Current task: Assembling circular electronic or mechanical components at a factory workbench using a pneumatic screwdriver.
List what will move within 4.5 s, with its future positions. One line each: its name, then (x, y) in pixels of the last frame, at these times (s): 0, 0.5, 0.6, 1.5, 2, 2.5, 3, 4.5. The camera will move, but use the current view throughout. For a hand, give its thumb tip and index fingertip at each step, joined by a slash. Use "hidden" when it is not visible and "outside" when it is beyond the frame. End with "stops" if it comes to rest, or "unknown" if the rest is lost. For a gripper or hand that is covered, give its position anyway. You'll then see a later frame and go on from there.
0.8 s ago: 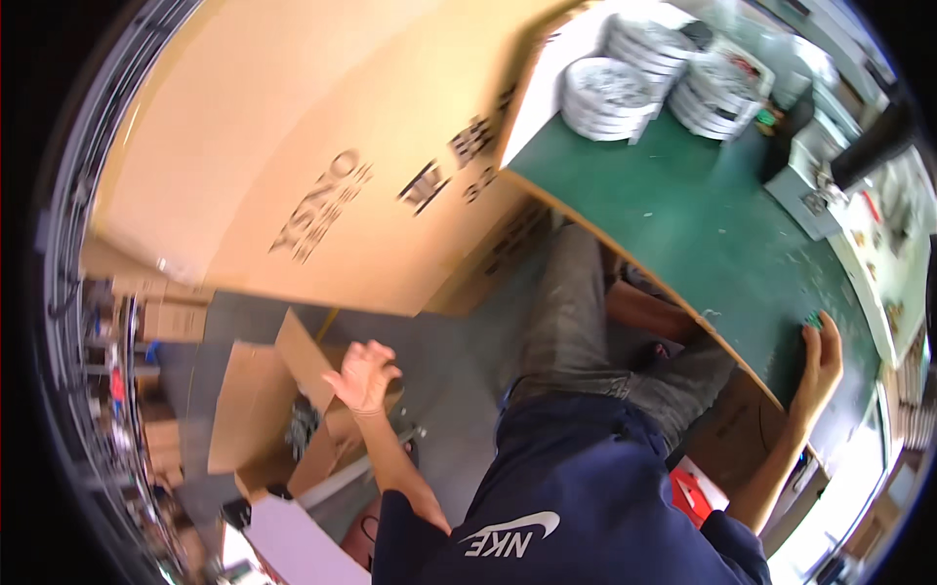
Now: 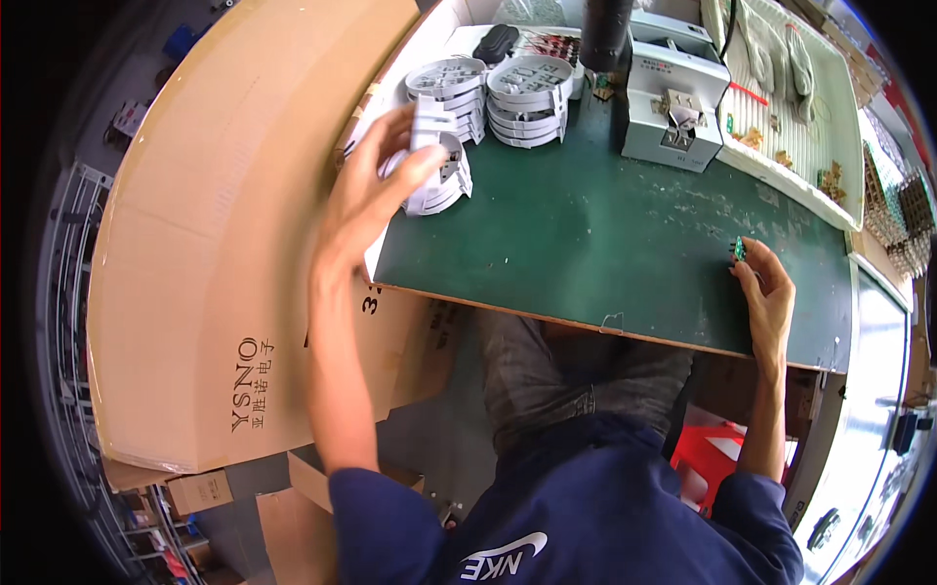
round gray plastic housing: (427, 135) (545, 218) (551, 220) (634, 233) (634, 233) (634, 233) (620, 233) (624, 231)
small green circuit board: (738, 250) (732, 249) (732, 250) (693, 248) (681, 253) (664, 233) (617, 196) (622, 197)
black pneumatic screwdriver: (606, 29) (606, 29) (606, 29) (606, 29) (606, 29) (606, 29) (606, 29) (702, 74)
left hand: (435, 147)/(422, 110) (490, 187)/(573, 174) (497, 189)/(580, 177) (666, 256)/(666, 238) (656, 259)/(659, 246) (630, 241)/(627, 216) (642, 270)/(602, 185) (635, 269)/(604, 199)
right hand: (740, 264)/(741, 242) (733, 266)/(735, 240) (734, 268)/(736, 242) (692, 269)/(679, 236) (682, 272)/(668, 240) (667, 253)/(664, 221) (631, 208)/(625, 184) outside

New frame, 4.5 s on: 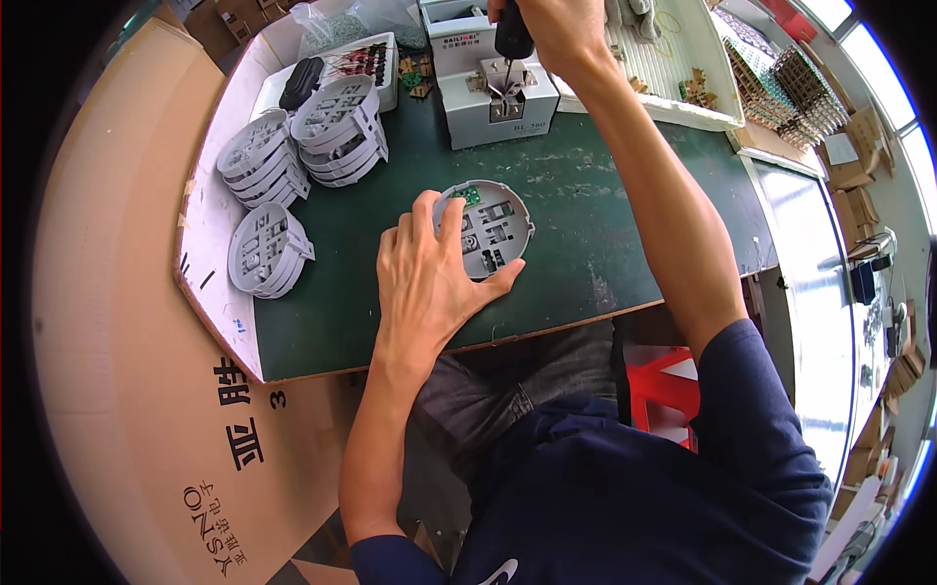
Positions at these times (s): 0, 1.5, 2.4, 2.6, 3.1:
black pneumatic screwdriver: (514, 29) (514, 30) (467, 77) (462, 81) (437, 11)
right hand: outside outside (411, 60)/(434, 58) (400, 71)/(425, 66) (382, 96)/(398, 60)

